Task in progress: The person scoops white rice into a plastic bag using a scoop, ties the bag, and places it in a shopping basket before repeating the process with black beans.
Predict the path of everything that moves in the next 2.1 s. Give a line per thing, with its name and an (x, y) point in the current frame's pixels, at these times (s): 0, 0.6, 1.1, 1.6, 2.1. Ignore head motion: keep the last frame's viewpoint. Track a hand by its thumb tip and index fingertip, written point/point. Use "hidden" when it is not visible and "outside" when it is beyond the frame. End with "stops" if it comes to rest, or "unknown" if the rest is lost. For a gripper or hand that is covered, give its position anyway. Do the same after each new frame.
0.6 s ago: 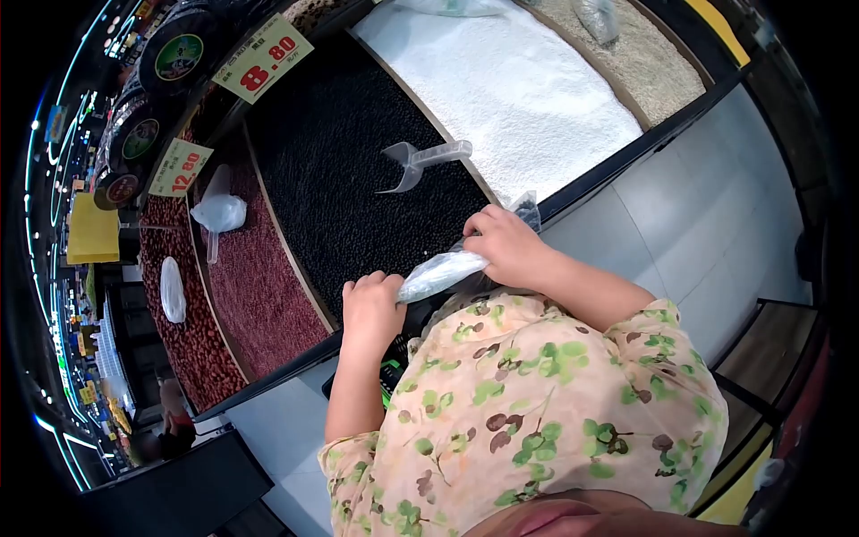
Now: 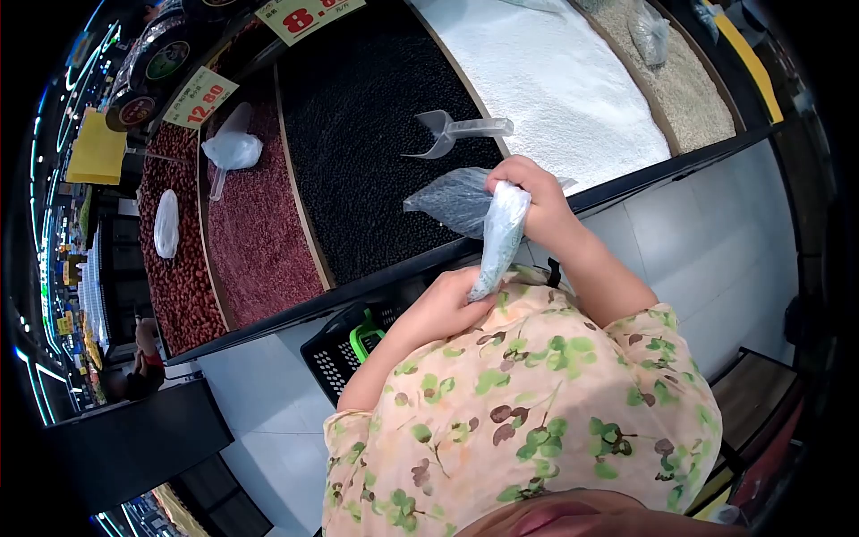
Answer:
white roll of plastic bags: (501, 238) (470, 273) (437, 230) (486, 212) (463, 218)
clear plastic bag of black beans: (455, 201) (384, 256) (487, 281) (471, 240) (478, 244)
left hand: (495, 303)/(500, 285) (381, 217)/(402, 205) (405, 229)/(420, 211) (489, 245)/(474, 205) (455, 224)/(449, 211)
right hand: (497, 195)/(490, 186) (444, 288)/(440, 277) (452, 247)/(450, 240) (478, 205)/(470, 197) (466, 220)/(464, 208)

